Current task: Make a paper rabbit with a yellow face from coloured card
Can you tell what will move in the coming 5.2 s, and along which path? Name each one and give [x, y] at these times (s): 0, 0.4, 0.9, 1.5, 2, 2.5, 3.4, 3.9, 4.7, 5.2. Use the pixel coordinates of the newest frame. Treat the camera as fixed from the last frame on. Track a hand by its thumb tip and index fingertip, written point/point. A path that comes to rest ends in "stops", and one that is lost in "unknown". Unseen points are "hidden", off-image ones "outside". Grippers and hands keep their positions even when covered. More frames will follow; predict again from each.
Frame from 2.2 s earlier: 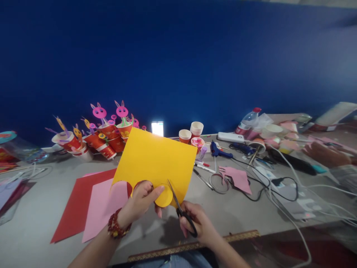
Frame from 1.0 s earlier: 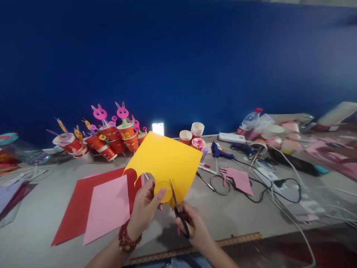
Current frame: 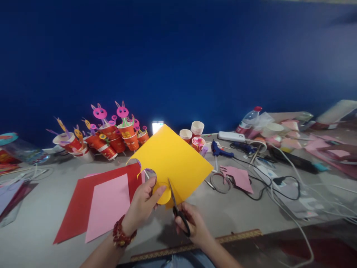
yellow card sheet: [170, 161] [171, 160] [175, 159] [176, 164] [175, 164] [171, 163] [171, 162] [180, 167] [183, 168] [183, 168]
yellow card circle: [162, 194] [161, 193] [160, 189] [161, 192] [160, 192] [156, 190] [157, 190] [159, 195] [162, 200] [162, 201]
black-handled scissors: [176, 208] [174, 207] [174, 208] [174, 206] [172, 205] [169, 205] [175, 213] [179, 211] stops
left hand: [166, 187]/[163, 191] [164, 186]/[162, 183] [163, 186]/[162, 186] [165, 187]/[166, 188] [164, 187]/[164, 189] [159, 185]/[160, 186] [161, 186]/[160, 185] [164, 189]/[163, 192] [167, 194]/[167, 195] [169, 194]/[167, 197]
right hand: [177, 218]/[179, 219] [173, 219]/[175, 218] [174, 219]/[176, 220] [175, 218]/[173, 217] [173, 217]/[171, 217] [169, 216]/[170, 217] [179, 222]/[174, 227] [186, 219]/[176, 227] [187, 223]/[177, 223] [184, 223]/[179, 223]

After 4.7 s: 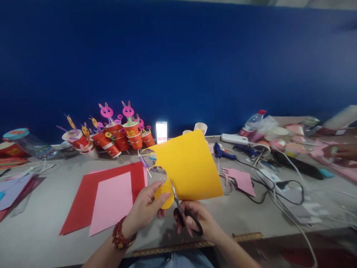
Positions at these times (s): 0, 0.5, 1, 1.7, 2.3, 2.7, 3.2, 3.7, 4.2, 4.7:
yellow card sheet: [186, 167] [186, 167] [185, 166] [185, 167] [186, 167] [187, 168] [189, 170] [193, 172] [198, 174] [198, 174]
right hand: [189, 220]/[179, 221] [186, 220]/[181, 220] [184, 217]/[180, 218] [184, 216]/[181, 218] [183, 215]/[182, 218] [183, 215]/[184, 218] [182, 215]/[185, 219] [181, 216]/[186, 219] [183, 220]/[184, 220] [182, 219]/[184, 219]

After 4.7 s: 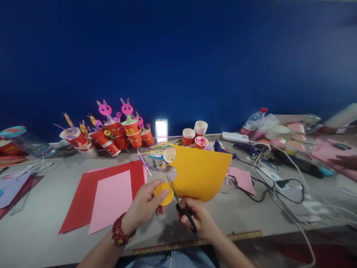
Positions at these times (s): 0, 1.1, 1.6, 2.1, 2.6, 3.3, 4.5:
yellow card sheet: [199, 173] [196, 173] [198, 175] [197, 175] [196, 179] [199, 185] [195, 193]

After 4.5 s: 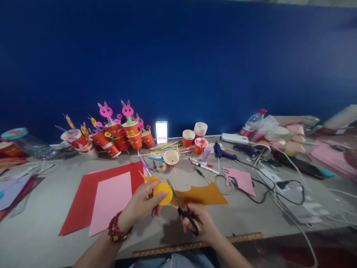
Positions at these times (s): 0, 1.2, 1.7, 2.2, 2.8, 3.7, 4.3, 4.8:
yellow card sheet: [195, 194] [193, 190] [193, 190] [190, 206] [163, 203] [118, 199] stops
yellow card circle: [163, 194] [160, 189] [154, 191] [162, 191] [162, 191] [169, 194] [169, 196] [171, 197]
black-handled scissors: [181, 208] [183, 204] [199, 199] [211, 197] [220, 202] [192, 188] stops
red paper cup: [171, 158] [171, 158] [171, 158] [171, 158] [171, 158] [171, 158] [174, 155] [182, 158]
left hand: [168, 191]/[165, 197] [164, 187]/[161, 192] [157, 188]/[156, 191] [169, 186]/[167, 187] unknown
right hand: [182, 220]/[187, 222] [184, 212]/[190, 216] [196, 205]/[200, 207] [206, 201]/[208, 203] [213, 208]/[213, 208] [198, 195]/[197, 193] [173, 159]/[176, 142] [181, 164]/[184, 147]

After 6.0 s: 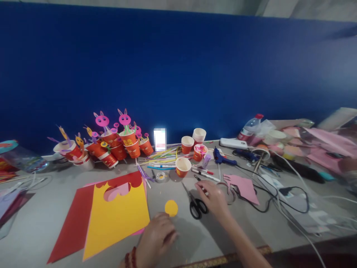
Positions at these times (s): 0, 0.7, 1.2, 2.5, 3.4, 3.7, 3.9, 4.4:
purple and white craft sticks bundle: [143, 175] [143, 175] [143, 175] [147, 179] [151, 188] [159, 199] [159, 204] [157, 208]
left hand: [179, 231]/[177, 237] [157, 198]/[161, 193] [168, 223]/[175, 211] [145, 178]/[150, 177] [147, 197]/[156, 190] [153, 212]/[162, 202] [147, 211]/[141, 191] [162, 209]/[163, 212]
right hand: [197, 186]/[194, 187] [198, 186]/[194, 186] [207, 184]/[205, 182] [188, 198]/[184, 199] [177, 205]/[173, 199] [164, 209]/[163, 215] [170, 211]/[166, 211] [177, 213]/[172, 206]

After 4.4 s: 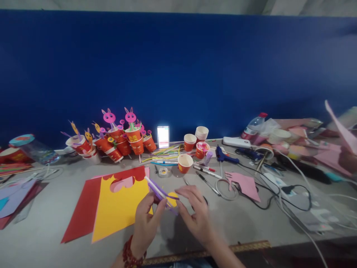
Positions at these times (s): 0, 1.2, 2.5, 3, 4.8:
purple and white craft sticks bundle: [160, 194] [163, 191] [176, 190] [182, 190] [146, 179]
left hand: [164, 199]/[165, 203] [168, 202]/[167, 208] [170, 206]/[170, 216] [168, 214]/[171, 212] [151, 189]/[151, 192]
right hand: [178, 203]/[173, 197] [173, 205]/[175, 216] [175, 206]/[176, 216] [175, 209]/[175, 214] [197, 209]/[197, 219]

